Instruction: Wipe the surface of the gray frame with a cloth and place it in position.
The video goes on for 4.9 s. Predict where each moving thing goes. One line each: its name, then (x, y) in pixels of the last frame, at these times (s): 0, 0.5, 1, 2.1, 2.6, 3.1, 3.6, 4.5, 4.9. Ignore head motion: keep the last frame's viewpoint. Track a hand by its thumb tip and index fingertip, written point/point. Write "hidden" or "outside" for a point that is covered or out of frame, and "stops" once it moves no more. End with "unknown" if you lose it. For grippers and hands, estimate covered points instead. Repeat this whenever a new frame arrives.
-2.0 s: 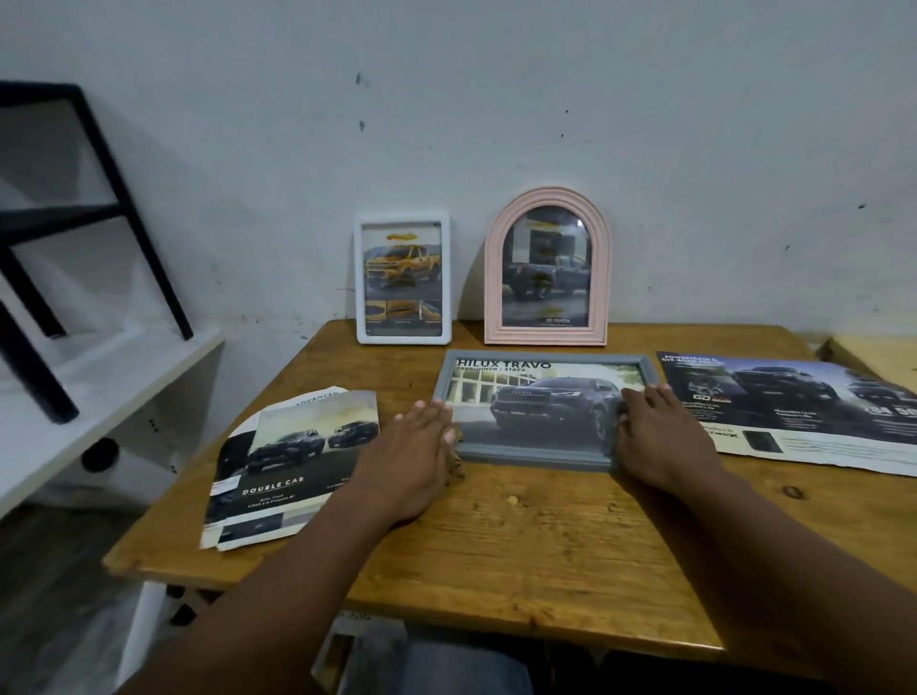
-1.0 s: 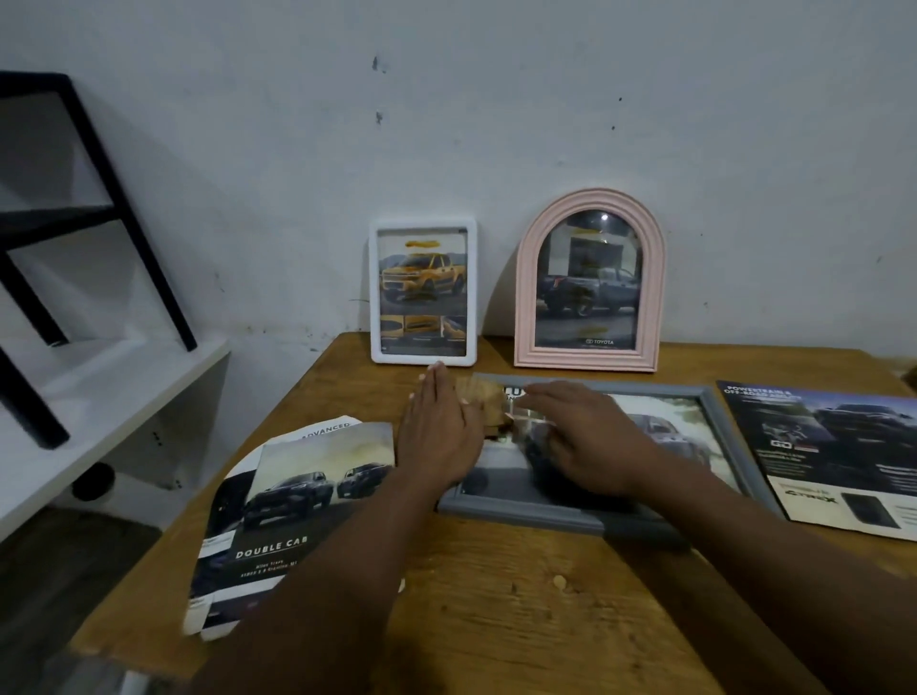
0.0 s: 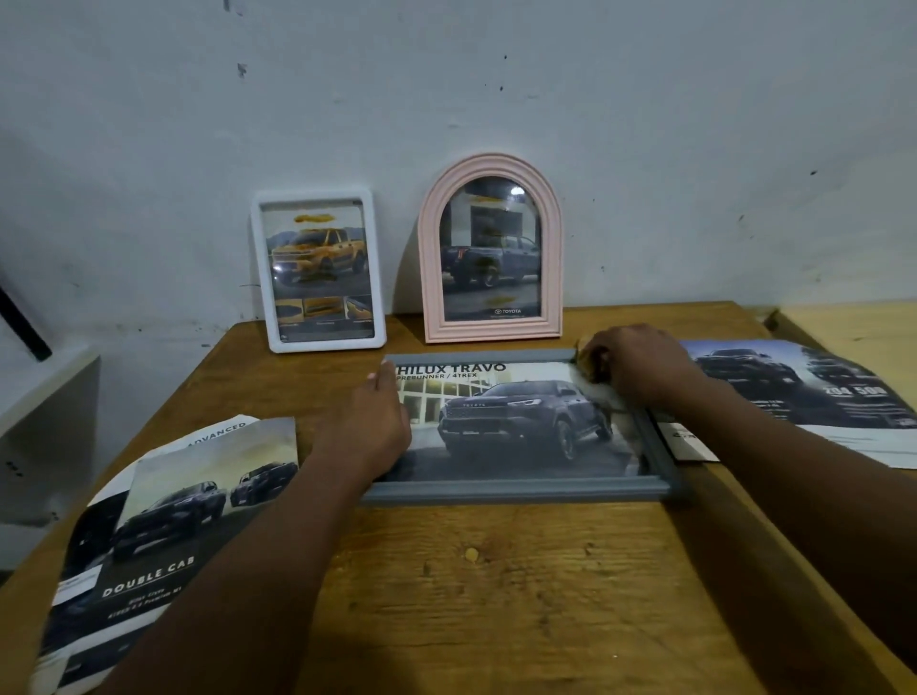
gray rectangular picture frame: (513, 424) (506, 419) (501, 416) (497, 382) (488, 308) (630, 301) (722, 255) (671, 248) (679, 247)
brown cloth: (590, 361) (642, 369) (677, 521) (646, 479) stops
left hand: (401, 398)/(387, 354) (397, 397)/(389, 361) (388, 410)/(368, 379) (360, 383)/(351, 342) (327, 317)/(327, 262) (484, 313)/(480, 246) (604, 264)/(601, 195) (622, 287)/(610, 220) (554, 285)/(536, 216)
right hand: (613, 372)/(587, 372) (659, 360)/(635, 370) (673, 463)/(640, 423) (642, 370)/(660, 331) (651, 328)/(682, 263) (796, 311)/(827, 226) (850, 274)/(886, 189) (768, 262)/(809, 218) (728, 239)/(730, 222)

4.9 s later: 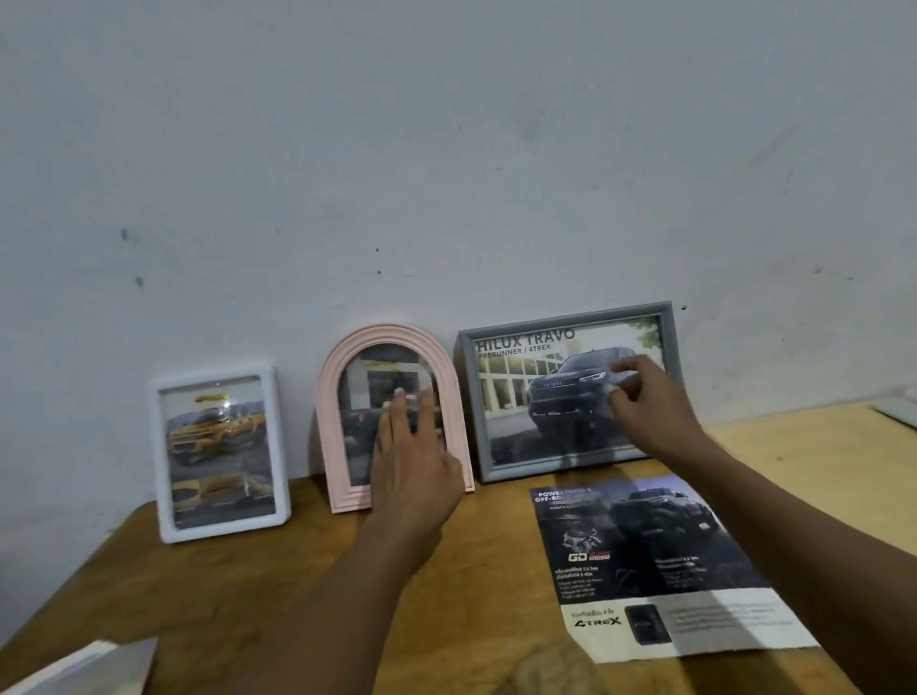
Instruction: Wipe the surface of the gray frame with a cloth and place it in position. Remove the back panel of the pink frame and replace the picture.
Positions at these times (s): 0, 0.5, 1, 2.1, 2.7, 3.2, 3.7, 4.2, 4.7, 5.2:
pink arched picture frame: (390, 417) (388, 416) (366, 448) outside outside outside outside outside outside outside
brown arched back panel: hidden hidden hidden (316, 678) (356, 694) (355, 691) outside (363, 694) (362, 686) (367, 686)
arched truck picture with white back: (387, 401) (389, 415) (372, 442) hidden hidden hidden hidden hidden hidden hidden
left hand: (450, 446)/(423, 381) (362, 455)/(313, 411) (346, 479)/(284, 425) (243, 539)/(264, 561) (311, 612)/(294, 559) (310, 611)/(293, 558) (303, 605)/(289, 560) (325, 618)/(281, 542) (313, 603)/(268, 526) (300, 602)/(273, 543)
right hand: (609, 387)/(610, 369) (447, 439)/(454, 417) (445, 454)/(449, 424) (370, 612)/(395, 577) (349, 587)/(380, 542) (336, 575)/(350, 535) (318, 570)/(335, 535) (308, 537)/(338, 509) (315, 523)/(343, 506) (318, 527)/(345, 508)

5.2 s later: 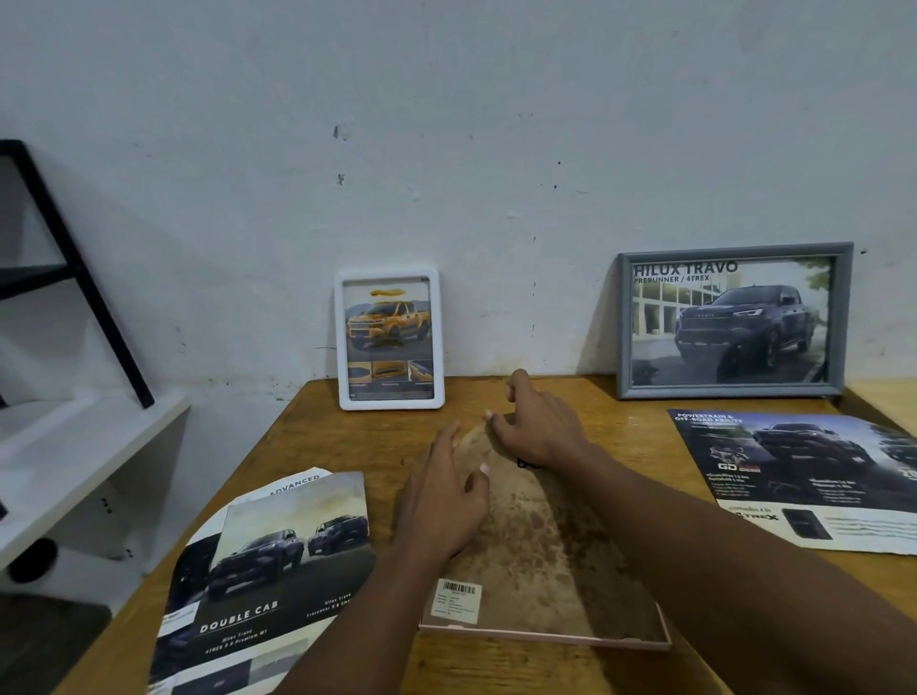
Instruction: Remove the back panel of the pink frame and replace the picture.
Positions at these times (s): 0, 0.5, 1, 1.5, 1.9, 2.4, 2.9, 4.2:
pink arched picture frame: (537, 537) (534, 540) (532, 547) (624, 673) stops
brown arched back panel: (537, 533) (537, 532) (537, 531) (530, 483) (730, 387) (729, 441) (724, 488) (747, 500)
arched truck picture with white back: hidden hidden hidden hidden (537, 520) (537, 520) (537, 520) (552, 487)
left hand: (486, 461)/(456, 415) (494, 464)/(465, 405) (489, 451)/(452, 405) (473, 409)/(460, 376) (643, 396)/(600, 342) (652, 444)/(624, 399) (664, 497)/(634, 471) (504, 455)/(481, 417)
right hand: (488, 409)/(510, 398) (488, 399)/(513, 389) (496, 400)/(516, 389) (578, 446)/(572, 411) (772, 335)/(760, 302) (751, 407)/(748, 391) (746, 450)/(750, 436) (580, 417)/(582, 371)

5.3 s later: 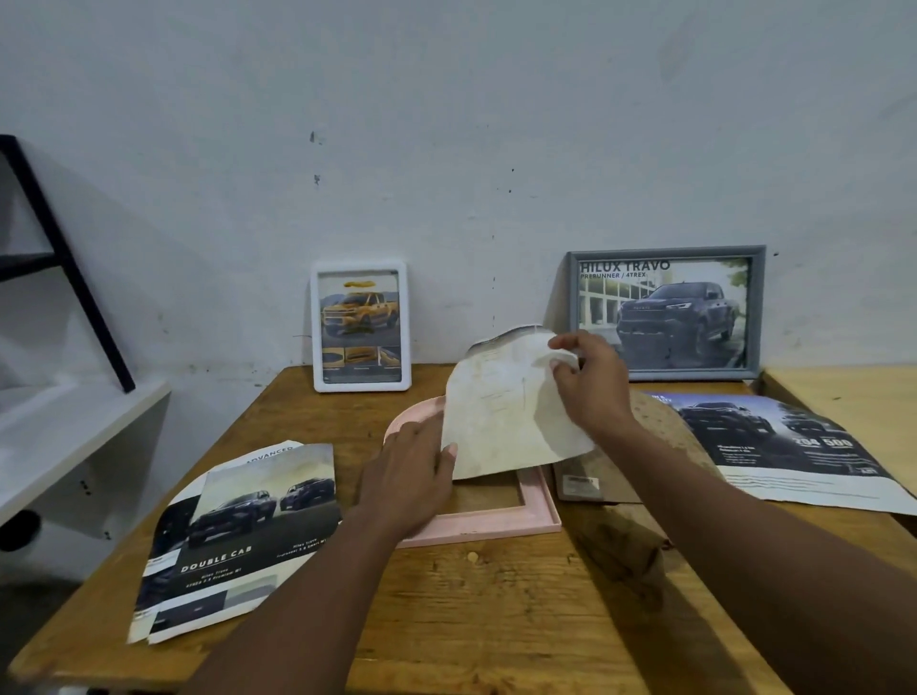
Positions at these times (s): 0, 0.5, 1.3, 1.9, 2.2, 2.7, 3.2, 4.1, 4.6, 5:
pink arched picture frame: (473, 499) (471, 485) (461, 476) stops
arched truck picture with white back: (509, 406) (545, 431) (808, 445) (818, 450) (786, 458) stops
arched car dashboard brochure cutout: (172, 524) (172, 524) (172, 524) (172, 524) (172, 524) (172, 524) (172, 524) (172, 524) (323, 487) (373, 456)
left hand: (453, 447)/(444, 421) (468, 435)/(458, 417) (741, 463)/(729, 441) (689, 446)/(677, 415) (547, 442)/(541, 404) (537, 463)/(532, 429) (361, 457)/(351, 427) (229, 527)/(212, 501) (223, 519)/(220, 499) (253, 518)/(247, 473)
right hand: (558, 357)/(554, 341) (587, 385)/(579, 369) (760, 439)/(756, 429) (716, 427)/(705, 406) (584, 430)/(576, 411) (561, 457)/(575, 442) (393, 452)/(392, 425) (282, 489)/(282, 455) (300, 473)/(302, 462) (403, 425)/(390, 417)

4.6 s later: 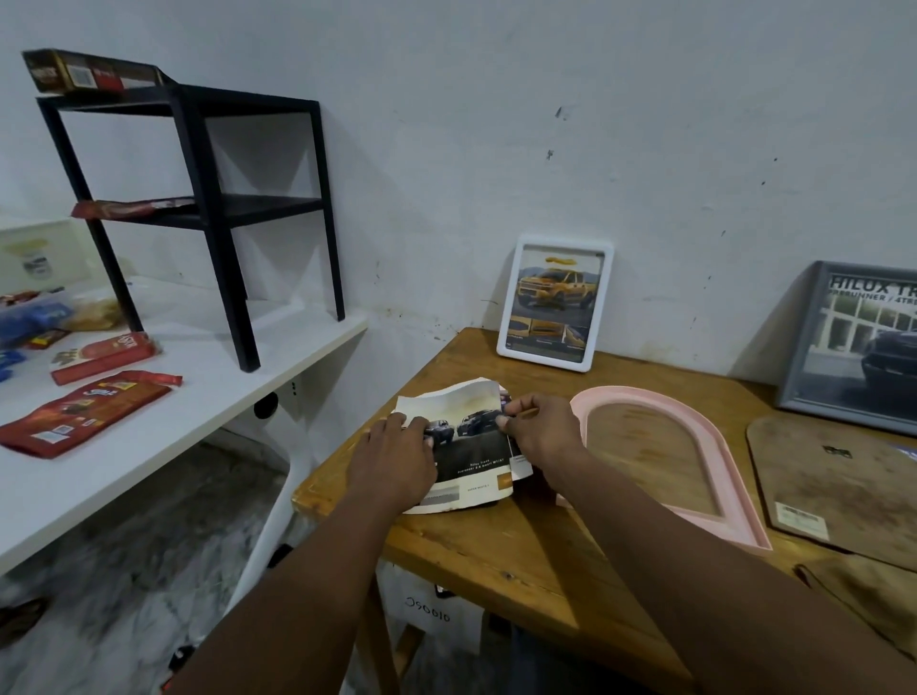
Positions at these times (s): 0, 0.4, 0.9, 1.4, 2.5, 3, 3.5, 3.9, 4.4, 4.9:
brown arched back panel: (842, 484) (842, 484) (842, 484) (842, 484) (871, 449) (711, 456) (700, 462) stops
arched car dashboard brochure cutout: (504, 437) (566, 421) (663, 443) (675, 457) (717, 443) hidden hidden hidden hidden hidden
left hand: (430, 437)/(424, 420) (450, 444)/(448, 405) (586, 441)/(588, 411) (598, 447)/(598, 440) (618, 436)/(619, 415) (643, 424)/(645, 404) (653, 431)/(641, 406) (662, 438)/(650, 408) (680, 436)/(669, 405) (682, 435)/(667, 409)
right hand: (502, 417)/(505, 407) (602, 399)/(590, 389) (707, 454)/(695, 435) (697, 461)/(696, 451) (914, 444)/outside (751, 458)/(803, 450) (719, 450)/(745, 438) (720, 443)/(740, 427) (708, 439)/(703, 417) (716, 446)/(715, 436)

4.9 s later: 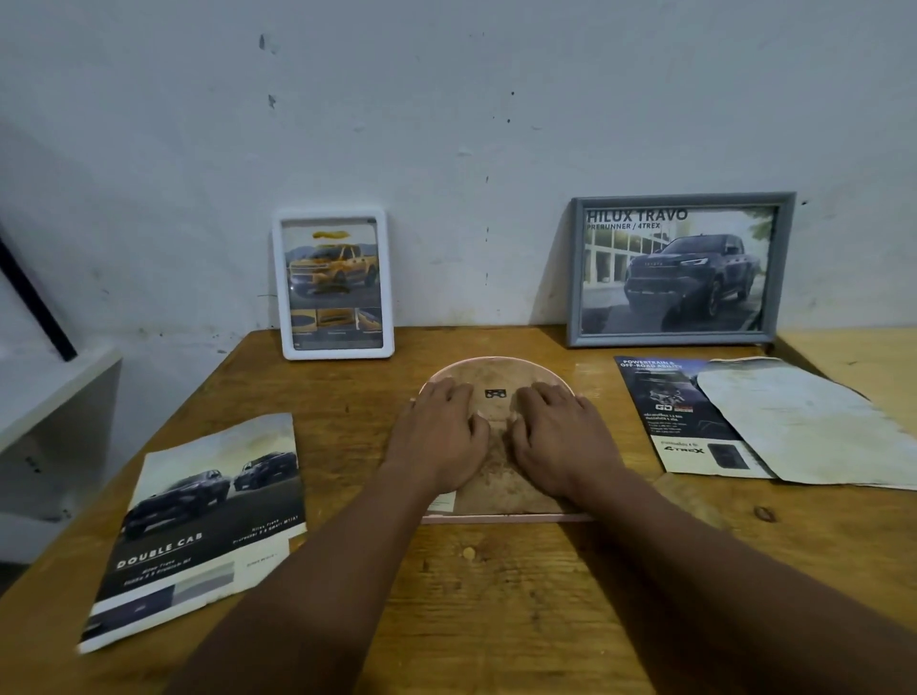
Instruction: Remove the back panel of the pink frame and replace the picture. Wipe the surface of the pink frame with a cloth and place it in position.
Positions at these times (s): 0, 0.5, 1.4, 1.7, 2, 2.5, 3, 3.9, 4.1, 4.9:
brown cloth: (684, 539) (684, 539) (684, 539) (684, 539) (684, 539) hidden hidden (675, 432) (562, 344) (512, 399)
pink arched picture frame: (500, 441) (500, 441) (523, 436) (603, 388) (534, 371) (511, 437) (528, 451) (538, 452) (524, 435) (503, 432)
brown arched back panel: (500, 438) (498, 438) (521, 430) (589, 381) hidden hidden hidden hidden hidden hidden
left hand: (482, 410)/(470, 383) (486, 419)/(468, 384) (507, 417)/(478, 386) (565, 361)/(557, 345) (490, 235)/(503, 268) (472, 421)/(435, 395) (482, 430)/(442, 387) (471, 414)/(454, 367) (457, 387)/(446, 341) (464, 390)/(449, 346)
right hand: (513, 416)/(515, 400) (512, 409)/(527, 395) (579, 368)/(588, 367) (673, 267)/(654, 267) (557, 251)/(546, 233) (542, 422)/(556, 385) (574, 445)/(579, 406) (639, 396)/(628, 387) (556, 352)/(541, 343) (527, 404)/(520, 390)

